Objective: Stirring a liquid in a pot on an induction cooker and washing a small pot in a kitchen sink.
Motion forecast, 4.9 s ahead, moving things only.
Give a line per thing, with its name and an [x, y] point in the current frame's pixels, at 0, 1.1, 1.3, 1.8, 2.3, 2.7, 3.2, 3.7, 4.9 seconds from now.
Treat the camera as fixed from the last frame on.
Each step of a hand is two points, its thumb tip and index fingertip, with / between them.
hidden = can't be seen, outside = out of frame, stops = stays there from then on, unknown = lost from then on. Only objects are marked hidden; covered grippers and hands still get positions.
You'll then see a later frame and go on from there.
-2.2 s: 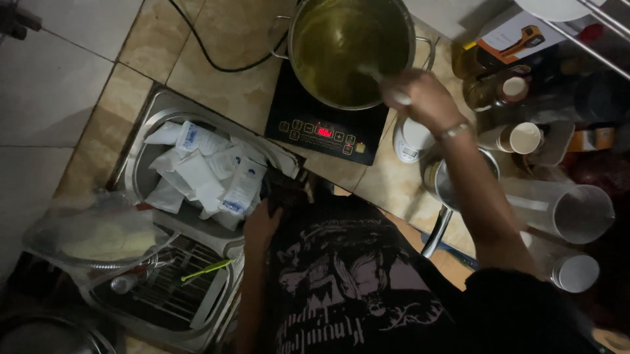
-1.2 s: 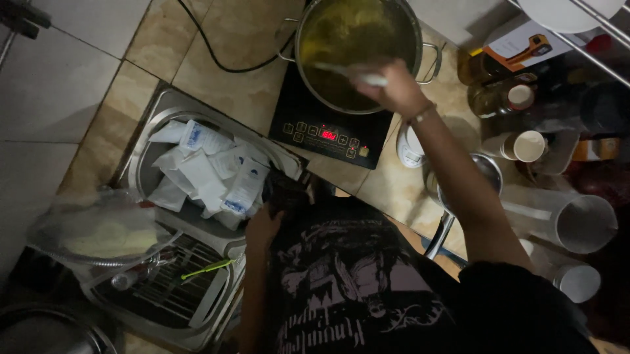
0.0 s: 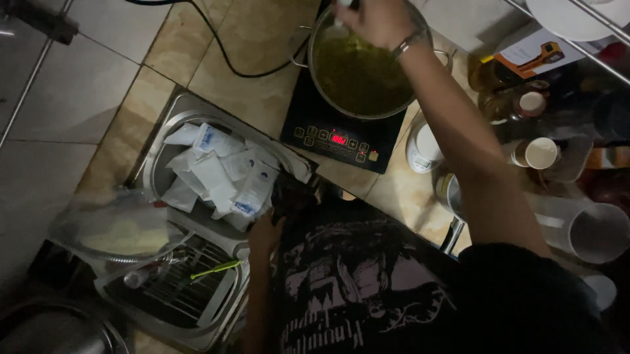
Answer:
white stirring spatula: [341, 14] [423, 62] [438, 70] [368, 94] [410, 94] [387, 92] [389, 105] [389, 105] hidden
small steel saucepan: [459, 195] [459, 195] [459, 195] [459, 195] [459, 195] [459, 195] [459, 195] [481, 204] outside
left hand: [284, 219]/[271, 208] [289, 217]/[276, 207] [290, 217]/[277, 205] [292, 215]/[278, 204] [291, 218]/[277, 207] [294, 214]/[283, 204] [293, 206]/[292, 202] [318, 221]/[313, 215] outside

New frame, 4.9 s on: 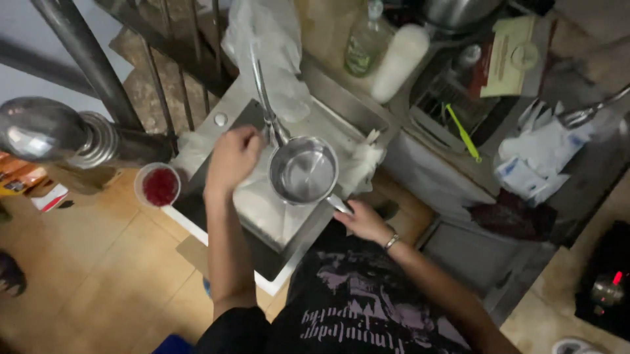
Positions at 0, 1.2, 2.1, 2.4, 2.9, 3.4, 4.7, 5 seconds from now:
small steel saucepan: [303, 171] [274, 152] [291, 160] [294, 159] [294, 159] [289, 161] stops
left hand: [258, 142]/[261, 139] [321, 54]/[301, 36] [290, 252]/[288, 249] [304, 245]/[302, 246] [81, 303]/outside [215, 248]/[202, 257] [277, 216]/[279, 219] [240, 218]/[232, 217]
right hand: [335, 216]/[344, 216] [318, 202]/[328, 201] [324, 199]/[332, 199] [325, 198]/[331, 198] [326, 193]/[334, 195] stops

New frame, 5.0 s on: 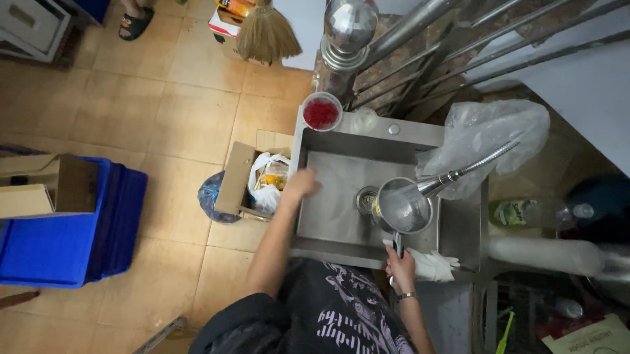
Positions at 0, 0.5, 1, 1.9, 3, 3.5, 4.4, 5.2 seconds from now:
left hand: [319, 186]/[314, 178] [289, 180]/[286, 177] [288, 180]/[287, 179] [285, 176]/[284, 179] [302, 165]/[292, 170] [295, 170]/[295, 173] stops
right hand: [387, 245]/[390, 253] [387, 244]/[388, 251] [385, 244]/[385, 251] [383, 245]/[383, 250] [388, 241]/[386, 247] [386, 242]/[385, 249] [377, 249]/[388, 242] [375, 252]/[393, 239]

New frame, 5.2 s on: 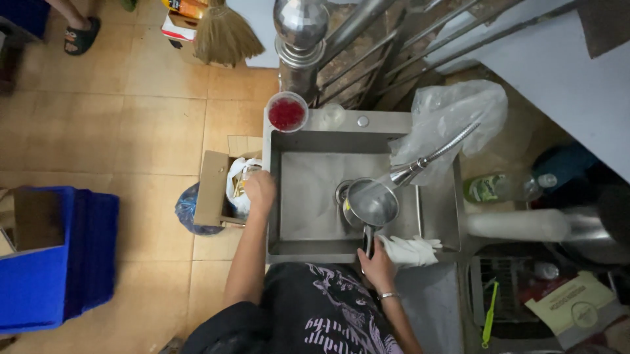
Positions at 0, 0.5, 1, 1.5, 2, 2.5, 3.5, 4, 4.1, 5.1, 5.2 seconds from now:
small steel saucepan: [371, 204] [373, 202] [375, 189] [381, 183] [393, 183] [397, 188] [389, 189] [380, 195] [380, 196] outside outside
left hand: [270, 178]/[267, 183] [371, 227]/[378, 240] [367, 211]/[357, 218] [360, 205]/[349, 208] [369, 210]/[356, 212] [369, 213]/[353, 218] [362, 211]/[349, 218] [350, 220]/[333, 231] [347, 221]/[329, 232] outside/[398, 346] outside
right hand: [359, 250]/[376, 235] [360, 252]/[373, 239] [359, 254]/[366, 242] [477, 166]/[467, 161] [482, 151]/[471, 138] [488, 150]/[474, 139] [469, 148]/[459, 139] [474, 133]/[460, 120] [469, 129]/[458, 118] outside outside

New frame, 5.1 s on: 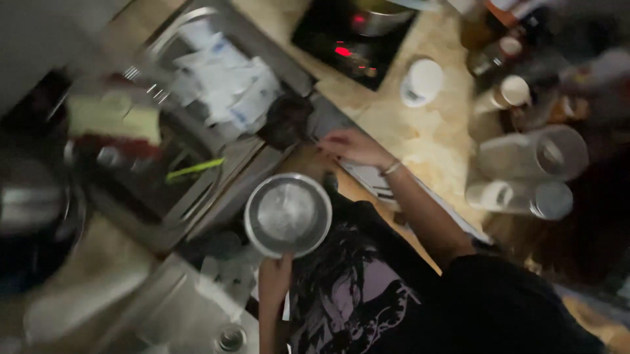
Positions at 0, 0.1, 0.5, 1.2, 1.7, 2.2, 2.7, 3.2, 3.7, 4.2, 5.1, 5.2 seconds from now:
white stirring spatula: hidden [400, 2] [400, 2] [400, 2] outside [381, 0] outside outside outside outside outside outside
small steel saucepan: [288, 215] [321, 187] [424, 129] [468, 127] [458, 116] stops
left hand: [288, 250]/[281, 275] [308, 221]/[301, 241] [395, 156]/[392, 152] [413, 163]/[415, 162] [322, 67]/[327, 40] [320, 69]/[325, 45] [310, 58]/[304, 40] [311, 58]/[303, 37] [312, 54]/[302, 36] [312, 53]/[303, 37] [310, 51]/[302, 44] [310, 51]/[302, 46]
right hand: [325, 150]/[319, 150] [368, 147]/[366, 144] [433, 177]/[433, 170] [427, 109]/[428, 104] outside [381, 1]/outside outside outside outside [394, 1]/outside outside outside

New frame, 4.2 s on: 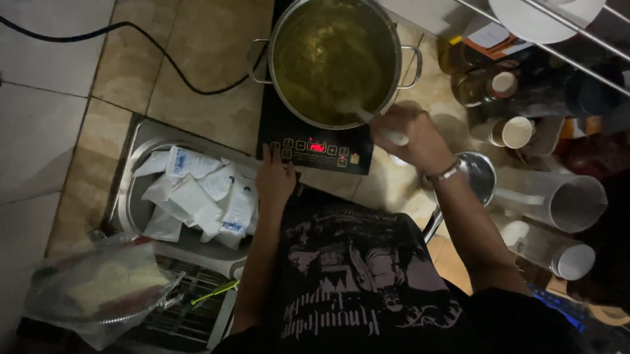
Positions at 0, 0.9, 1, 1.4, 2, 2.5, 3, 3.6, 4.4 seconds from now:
white stirring spatula: [374, 121] [371, 119] [379, 120] [378, 67] [375, 120] [359, 51] [398, 105] [362, 97] [350, 109]
right hand: [374, 141]/[372, 130] [375, 134]/[370, 123] [385, 134]/[379, 122] [380, 82]/[378, 72] [382, 128]/[374, 116] [369, 69]/[362, 55] [396, 108]/[390, 100] [371, 109]/[365, 95] [359, 128]/[352, 111]

